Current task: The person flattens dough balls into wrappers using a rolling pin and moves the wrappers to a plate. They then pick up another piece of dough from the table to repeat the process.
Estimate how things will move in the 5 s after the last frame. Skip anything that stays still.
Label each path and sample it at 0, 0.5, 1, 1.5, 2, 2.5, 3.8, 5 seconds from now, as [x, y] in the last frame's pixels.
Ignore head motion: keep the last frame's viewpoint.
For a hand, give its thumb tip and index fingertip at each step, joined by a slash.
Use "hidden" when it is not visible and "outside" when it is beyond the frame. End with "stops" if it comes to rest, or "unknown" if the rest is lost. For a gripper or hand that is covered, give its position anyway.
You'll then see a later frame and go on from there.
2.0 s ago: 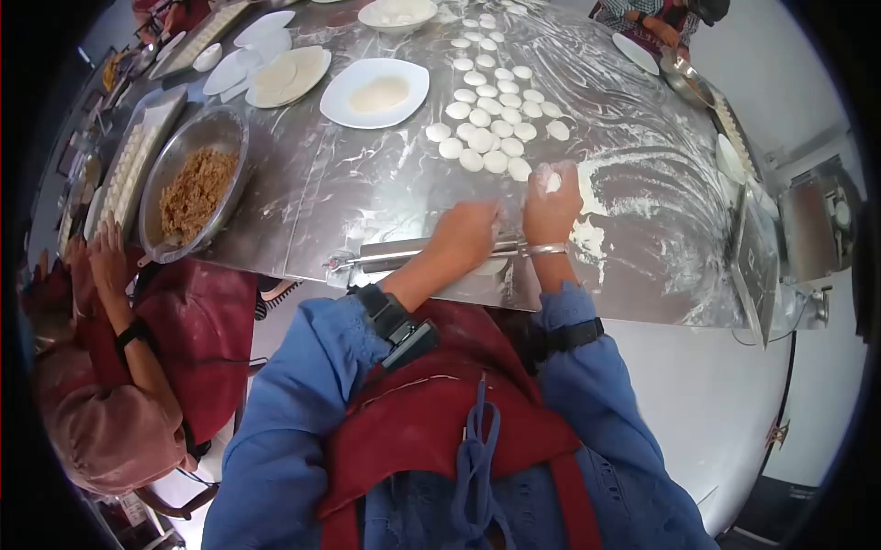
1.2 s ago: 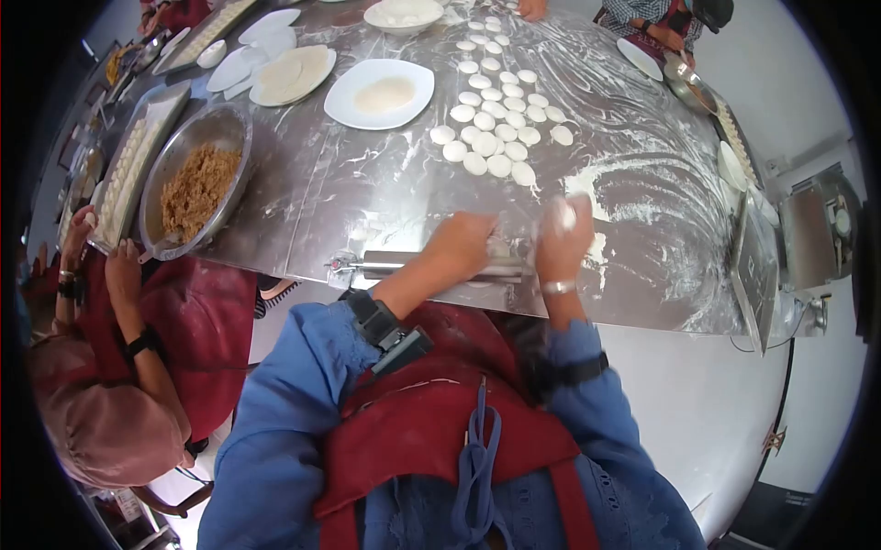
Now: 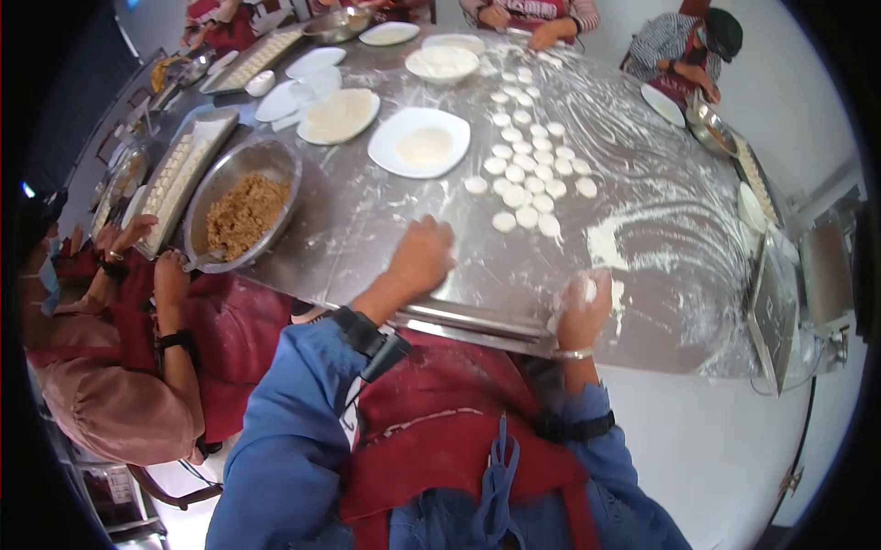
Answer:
steel rolling pin: [471, 319] [471, 308] [467, 294] [468, 292] [469, 295] [473, 309] [481, 322] [474, 324]
left hand: [449, 255]/[446, 244] [520, 286]/[512, 282] [521, 274]/[512, 268] [525, 266]/[517, 264] [518, 277]/[514, 271] [510, 278]/[512, 274] [506, 292]/[510, 280] [504, 289]/[511, 271]
right hand: [578, 279]/[581, 284] [575, 256]/[580, 263] [562, 224]/[569, 229] [561, 218]/[569, 221] [566, 234]/[573, 236] [572, 260]/[579, 265] [581, 283]/[593, 268] [580, 275]/[597, 263]

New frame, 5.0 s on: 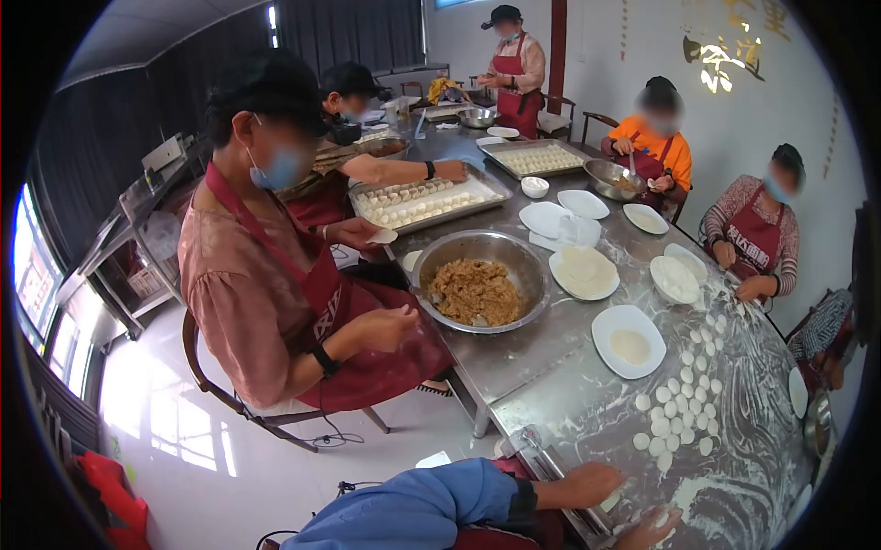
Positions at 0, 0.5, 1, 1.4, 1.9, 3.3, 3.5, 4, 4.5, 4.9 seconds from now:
white dough piece: [611, 499] [611, 501] [610, 501] [612, 499] [616, 481] [608, 499] stops
left hand: [609, 486]/[623, 476] [609, 487]/[623, 476] [609, 487]/[621, 478] [608, 487]/[616, 481] [621, 463]/[624, 457] [606, 488]/[621, 479] stops
right hand: [662, 506]/[676, 504] [660, 507]/[676, 504] [661, 505]/[673, 502] [659, 508]/[677, 505] [663, 509]/[660, 514] [653, 511]/[668, 510] [657, 512]/[674, 511] [658, 512]/[675, 512] [650, 517]/[660, 513] [653, 512]/[675, 513]

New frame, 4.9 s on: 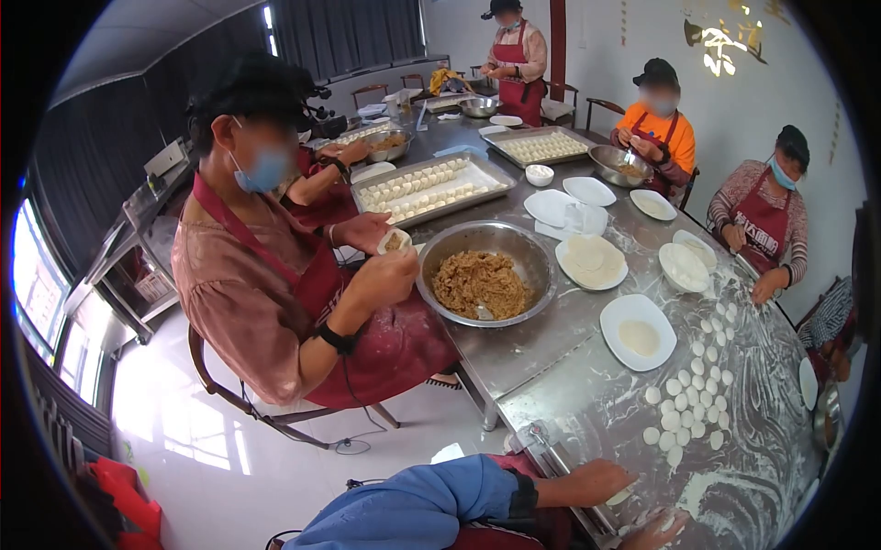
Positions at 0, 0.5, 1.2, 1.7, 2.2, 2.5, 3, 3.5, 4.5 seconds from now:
steel rolling pin: [575, 494] [580, 489] [594, 469] [595, 471] [588, 481] [579, 470] [582, 489] [600, 505] [583, 484]
white dough piece: [619, 496] [619, 494] hidden hidden [618, 494] [629, 427] [630, 310] stops
white dough piece: [651, 436] [651, 436] [651, 436] [651, 436] [651, 436] [651, 436] [651, 436] [664, 446] [572, 427]
left hand: [616, 486]/[628, 476] [619, 478]/[627, 474] [635, 479]/[633, 475] [632, 478]/[633, 476] [630, 481]/[632, 476] [620, 484]/[628, 480] [633, 424]/[646, 394] [642, 464]/[654, 456] [579, 423]/[577, 414]
right hand: [661, 509]/[683, 510] [670, 510]/[667, 513] [685, 469]/[685, 474] [686, 471]/[687, 476] [672, 492]/[674, 497] [681, 477]/[690, 477] [668, 504]/[680, 502] [670, 497]/[684, 495] [671, 499]/[667, 505]

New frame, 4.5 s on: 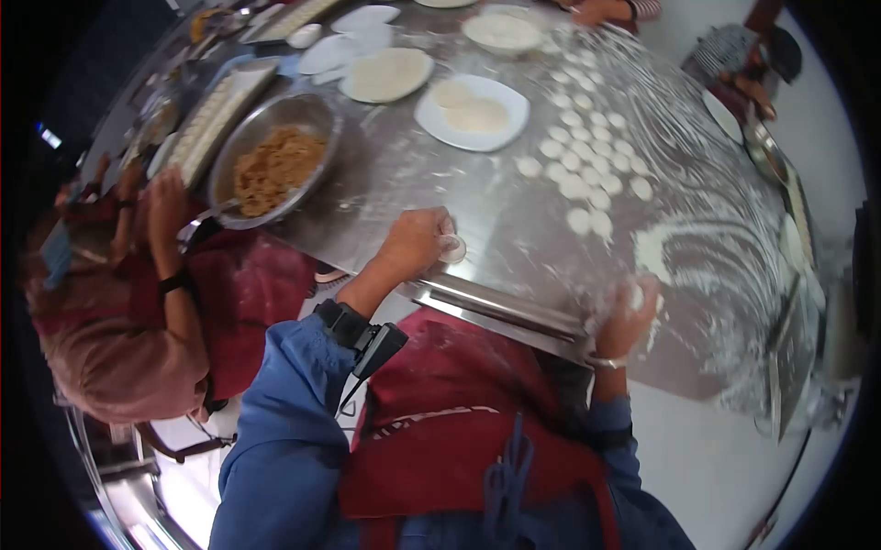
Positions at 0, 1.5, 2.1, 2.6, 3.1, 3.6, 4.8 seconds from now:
steel rolling pin: [502, 307] [507, 285] [508, 305] [508, 317] [524, 322] [520, 310] [524, 323]
white dough piece: [450, 249] hidden [561, 300] [553, 301] [565, 302] [562, 305] [603, 262]
left hand: [452, 241]/[445, 233] [566, 270]/[560, 264] [557, 277]/[553, 271] [546, 281]/[549, 274] [555, 296]/[563, 282] [555, 291]/[560, 278] [606, 249]/[601, 243]
right hand: [624, 280]/[624, 288] [617, 232]/[623, 238] [620, 274]/[625, 280] [627, 293]/[625, 304] [635, 291]/[632, 295] [621, 294]/[651, 283] [624, 301]/[627, 307]

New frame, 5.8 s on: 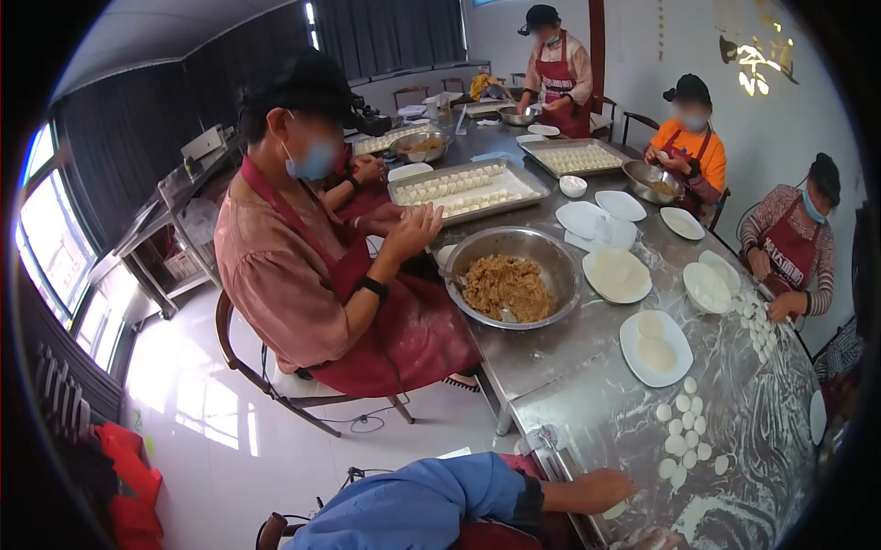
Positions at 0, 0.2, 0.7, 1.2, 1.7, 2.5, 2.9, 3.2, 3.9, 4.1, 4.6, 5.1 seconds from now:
steel rolling pin: [571, 500] [575, 506] [580, 503] [577, 504] [575, 502] [585, 501] [589, 498] [599, 485] [583, 500] [596, 482] [593, 488] [585, 497]
left hand: [616, 497]/[629, 489] [614, 495]/[625, 489] [626, 493]/[629, 488] [620, 491]/[631, 486] [619, 493]/[629, 487] [620, 489]/[634, 487] [629, 495]/[629, 490] [639, 500]/[638, 496] [622, 499]/[625, 496] [637, 500]/[639, 495] [631, 500]/[630, 496] [629, 498]/[633, 494]
right hand: [651, 534]/[661, 529] [661, 529]/[669, 527] [668, 528]/[656, 533] [659, 528]/[670, 526] [647, 528]/[668, 526] [666, 526]/[661, 532] [660, 529]/[658, 535] [687, 489]/[688, 495] [656, 529]/[654, 535] [685, 488]/[687, 493] [677, 506]/[678, 511] [664, 521]/[663, 528]

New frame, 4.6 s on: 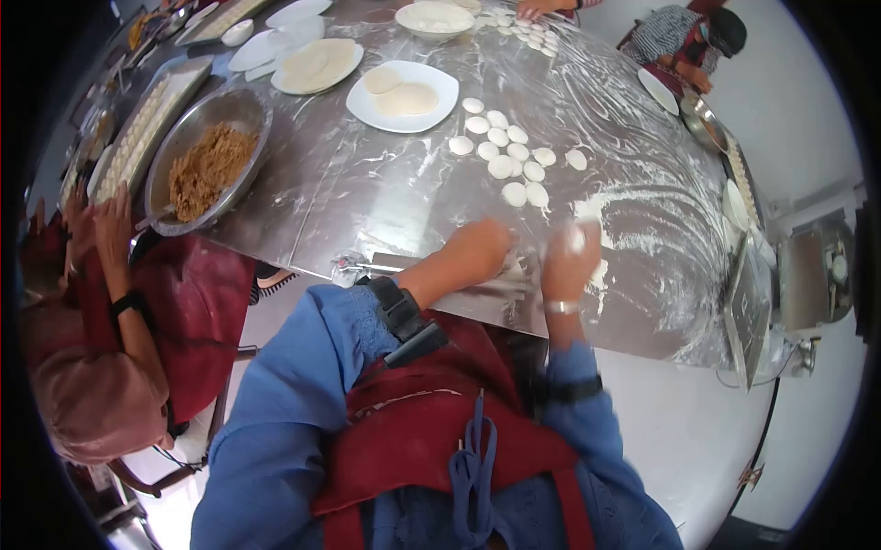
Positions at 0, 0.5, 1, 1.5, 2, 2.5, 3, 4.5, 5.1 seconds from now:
steel rolling pin: [449, 274] [452, 288] [449, 295] [449, 288] [444, 295] [464, 294] [451, 293] [449, 268] [450, 268]
white dough piece: [504, 271] [504, 274] [491, 276] [494, 272] [443, 147] [401, 95] stops
white dough piece: [515, 194] [515, 194] [515, 194] [515, 194] [515, 194] [514, 188] [485, 269] hidden hidden
left hand: [505, 253]/[501, 250] [501, 254]/[502, 246] [489, 249]/[494, 244] [488, 257]/[493, 248] [427, 137]/[420, 124] [505, 214]/[511, 210] [486, 262]/[488, 251] [497, 252]/[496, 245] [507, 250]/[505, 246]
right hand: [564, 228]/[571, 232] [565, 251]/[571, 258] [563, 271]/[568, 276] [565, 257]/[570, 262] [562, 269]/[567, 273] [565, 257]/[569, 262] [571, 263]/[572, 270] [560, 215]/[567, 220] [562, 217]/[569, 222]

